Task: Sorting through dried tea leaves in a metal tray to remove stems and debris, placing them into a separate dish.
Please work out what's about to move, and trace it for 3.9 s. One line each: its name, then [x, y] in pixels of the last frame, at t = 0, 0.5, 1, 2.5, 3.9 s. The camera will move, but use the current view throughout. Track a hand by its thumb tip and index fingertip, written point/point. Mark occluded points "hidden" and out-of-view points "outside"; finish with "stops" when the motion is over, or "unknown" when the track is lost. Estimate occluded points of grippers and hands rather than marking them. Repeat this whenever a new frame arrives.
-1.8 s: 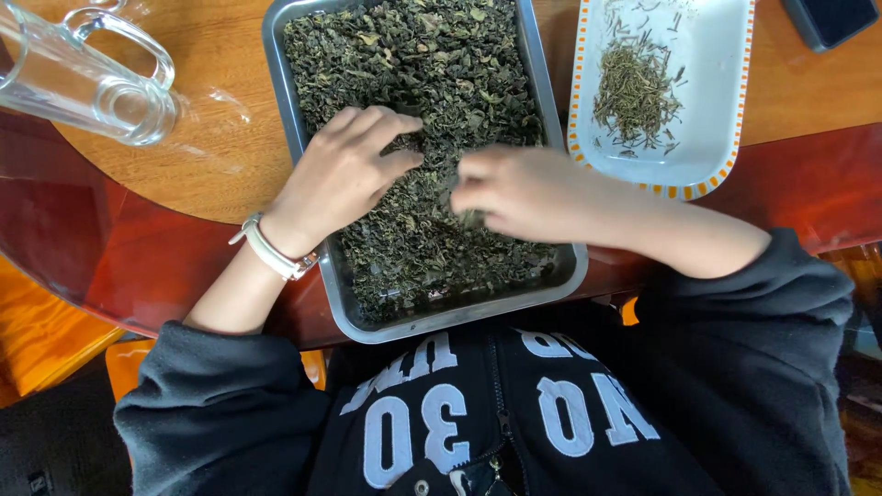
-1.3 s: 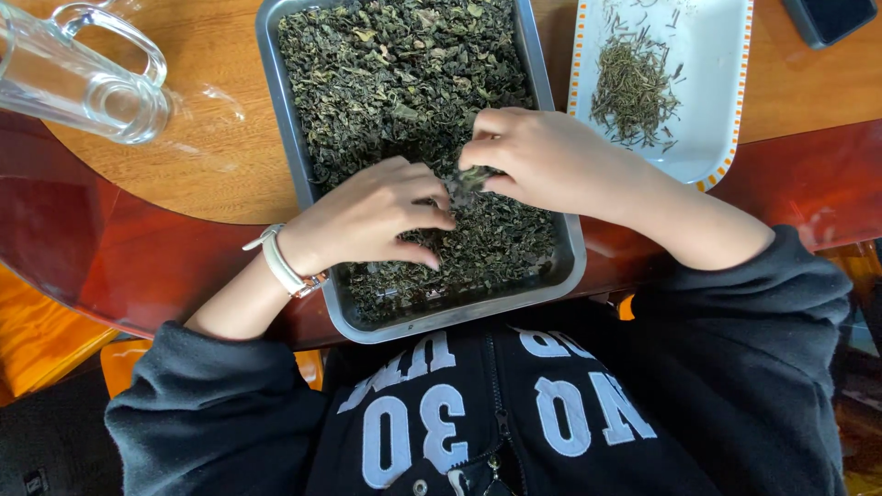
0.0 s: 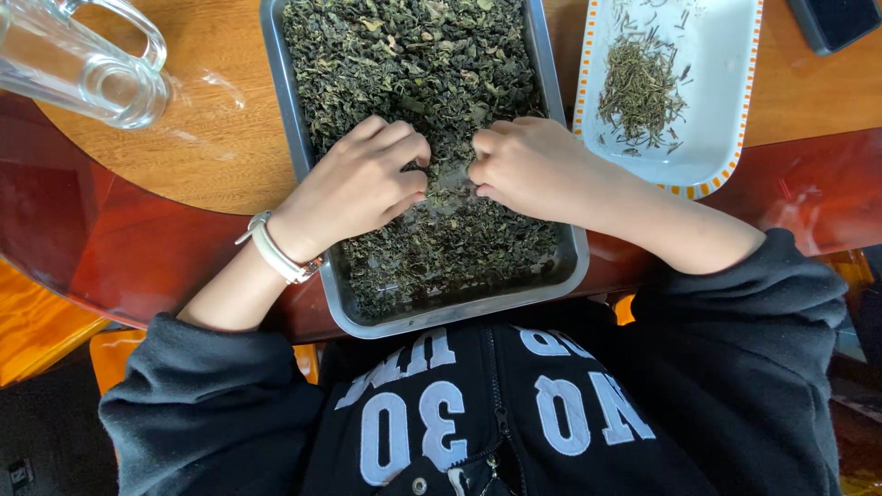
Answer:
left hand: [417, 195]/[416, 191] [423, 203]/[427, 186] [416, 197]/[426, 187] [425, 192]/[426, 189] [445, 222]/[442, 219]
right hand: [486, 188]/[485, 183] [485, 191]/[484, 180] [484, 193]/[482, 181] [482, 192]/[485, 177] [444, 217]/[460, 226]

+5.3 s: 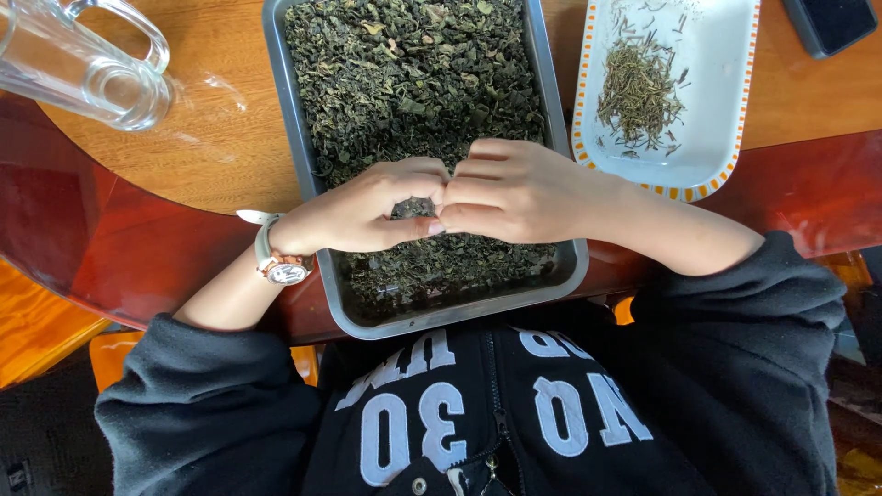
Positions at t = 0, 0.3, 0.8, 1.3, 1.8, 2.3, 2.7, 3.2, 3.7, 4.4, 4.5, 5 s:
left hand: [440, 225]/[435, 223] [454, 251]/[469, 222] [433, 195]/[440, 190] [422, 196]/[431, 179] [429, 216]/[436, 208] [427, 217]/[422, 217] [425, 221]/[422, 216] [424, 209]/[420, 206] [451, 250]/[471, 246] [418, 195]/[437, 189] [409, 188]/[433, 187] [405, 190]/[433, 184]
right hand: [439, 220]/[456, 217] [556, 116]/[563, 138] [575, 107]/[547, 123] [470, 197]/[471, 204] [481, 181]/[474, 185] [465, 213]/[470, 209] [478, 188]/[481, 191] [484, 179]/[493, 182] [490, 191]/[504, 183] [647, 30]/[631, 47] [658, 32]/[659, 55] [648, 52]/[634, 76]

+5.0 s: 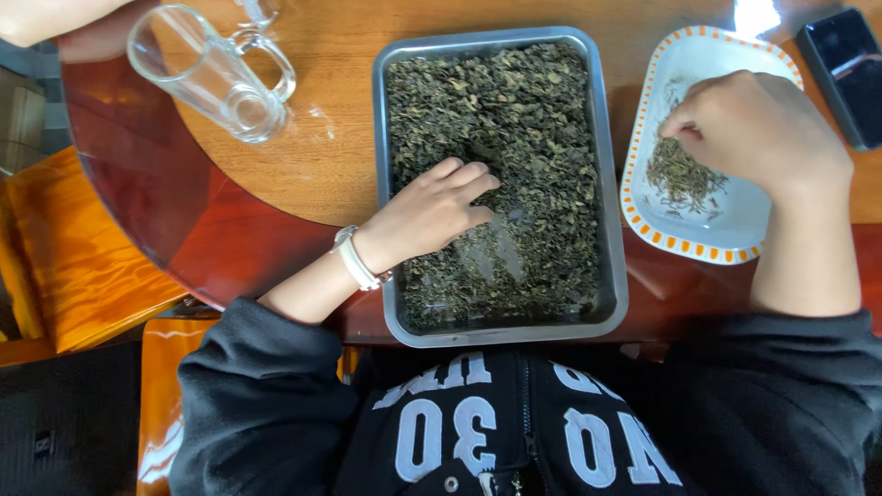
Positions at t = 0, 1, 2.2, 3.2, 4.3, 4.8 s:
left hand: [463, 222]/[490, 220] [469, 225]/[477, 223] [470, 238]/[467, 239] [480, 243]/[483, 238] [502, 265]/[499, 261] [496, 228]/[490, 215]
right hand: [697, 128]/[683, 147] [528, 248]/[520, 256] [535, 200]/[546, 212] [576, 254]/[578, 256] [500, 261]/[516, 267] [609, 159]/[615, 184]

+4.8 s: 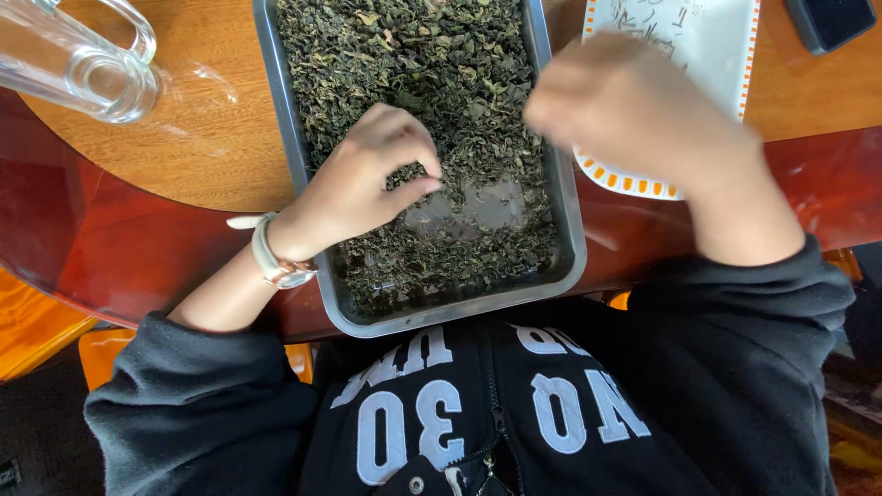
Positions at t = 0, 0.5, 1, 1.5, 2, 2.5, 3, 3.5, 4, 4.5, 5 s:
thin dried tea stem: hidden hidden hidden hidden hidden hidden hidden [449, 208] [599, 31] hidden hidden
left hand: [441, 193]/[432, 178] [409, 160]/[404, 169] [423, 208]/[426, 206] [421, 206]/[419, 199] [443, 228]/[437, 226] [439, 235]/[433, 228] [441, 217]/[438, 214] [442, 208]/[440, 208] [446, 200]/[441, 197] [441, 196]/[434, 189] [427, 206]/[429, 180]
right hand: [558, 96]/[567, 126] [635, 65]/[624, 73] [527, 168]/[537, 174] [536, 188]/[529, 171] [482, 193]/[493, 204] [446, 235]/[472, 231] [455, 210]/[484, 208] [459, 199]/[483, 197] [651, 5]/[673, 48] [695, 68]/[679, 86] [530, 175]/[511, 148]

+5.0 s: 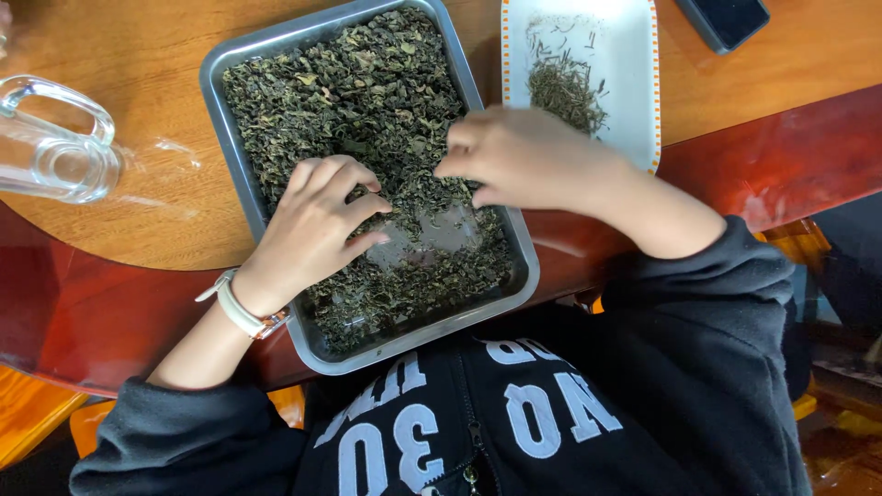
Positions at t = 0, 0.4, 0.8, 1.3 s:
left hand: [384, 236]/[381, 212] [382, 235]/[376, 213] [387, 229]/[378, 213] [410, 260]/[410, 239]
right hand: [477, 195]/[455, 172] [481, 204]/[449, 183] [453, 212]/[437, 210] [472, 241]/[437, 200]

